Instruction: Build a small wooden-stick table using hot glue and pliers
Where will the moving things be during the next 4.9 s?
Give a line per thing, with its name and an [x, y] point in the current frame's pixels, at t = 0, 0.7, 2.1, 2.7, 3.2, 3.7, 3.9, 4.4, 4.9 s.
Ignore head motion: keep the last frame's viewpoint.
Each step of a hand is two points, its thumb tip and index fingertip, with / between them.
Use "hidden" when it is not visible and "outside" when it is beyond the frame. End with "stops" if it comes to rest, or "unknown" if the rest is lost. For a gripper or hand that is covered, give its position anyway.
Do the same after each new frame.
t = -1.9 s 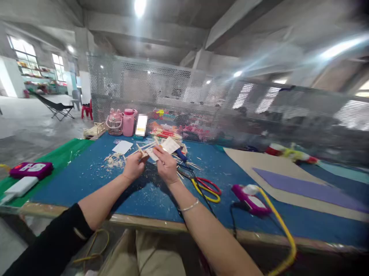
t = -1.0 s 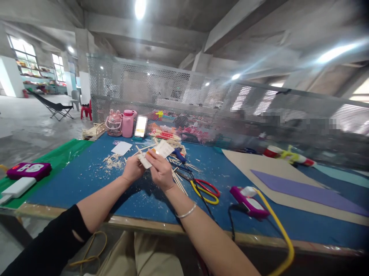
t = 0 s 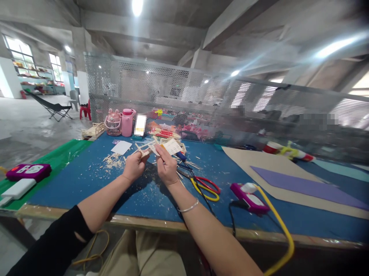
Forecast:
small wooden-stick table: [147, 150] [148, 152] [140, 154] [140, 154] [140, 153] [140, 152] [142, 152] stops
white and orange sanding card: [165, 149] [164, 149] [152, 151] [154, 151] [153, 150] [154, 155] [156, 154] [153, 157] [150, 160]
left hand: [147, 156]/[149, 153] [148, 159]/[151, 160] [148, 159]/[150, 161] [147, 159]/[148, 162] [146, 159]/[148, 163] [145, 159]/[148, 163] stops
right hand: [158, 157]/[152, 146] [152, 157]/[148, 147] [147, 160]/[143, 149] [148, 163]/[143, 150] [148, 162]/[142, 150] [149, 162]/[144, 149] [150, 160]/[145, 148] [150, 162]/[144, 150] [146, 162]/[146, 148]

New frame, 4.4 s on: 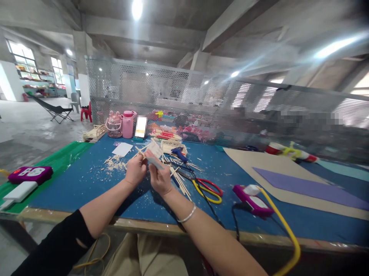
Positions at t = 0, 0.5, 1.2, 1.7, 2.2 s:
white and orange sanding card: [154, 159] [150, 162] [147, 164] [153, 161] [147, 166]

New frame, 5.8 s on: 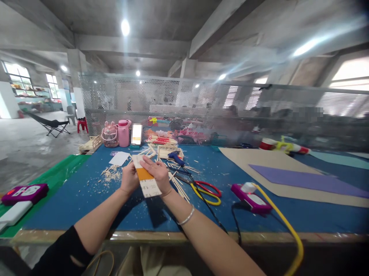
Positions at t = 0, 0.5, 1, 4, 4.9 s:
white and orange sanding card: [146, 176] [148, 177] [142, 183] [144, 177] [151, 170]

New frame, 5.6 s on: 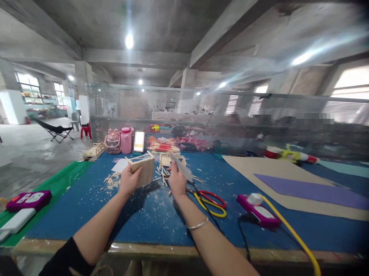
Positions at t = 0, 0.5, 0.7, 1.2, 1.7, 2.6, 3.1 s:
small wooden-stick table: [144, 170] [145, 176] [144, 176] [144, 176] [144, 177] [144, 177] [147, 178]
white and orange sanding card: [163, 172] [169, 168] [170, 168] [167, 168] stops
left hand: [143, 168]/[142, 165] [143, 161]/[142, 167] [142, 164]/[142, 165] [142, 166]/[132, 151] [142, 160]/[142, 163] [144, 160]/[144, 162] [150, 163]/[149, 161]

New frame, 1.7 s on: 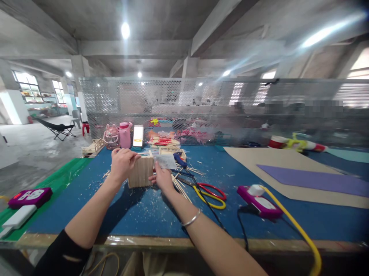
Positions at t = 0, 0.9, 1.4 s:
left hand: [138, 154]/[139, 157] [140, 155]/[141, 157] [147, 157]/[146, 155]

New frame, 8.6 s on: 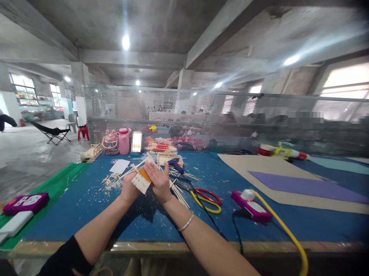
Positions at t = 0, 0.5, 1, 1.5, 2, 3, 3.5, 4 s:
small wooden-stick table: hidden hidden [140, 168] [144, 169] [140, 171] [146, 169] stops
white and orange sanding card: [145, 176] [136, 188] [151, 175] [171, 162] [168, 161] [173, 161] [175, 161] [172, 160]
right hand: [146, 178]/[141, 168] [145, 180]/[136, 171] [150, 174]/[147, 164] [166, 159]/[158, 162] [163, 161]/[156, 164] [168, 159]/[161, 161] [169, 159]/[163, 159] [166, 159]/[159, 162]

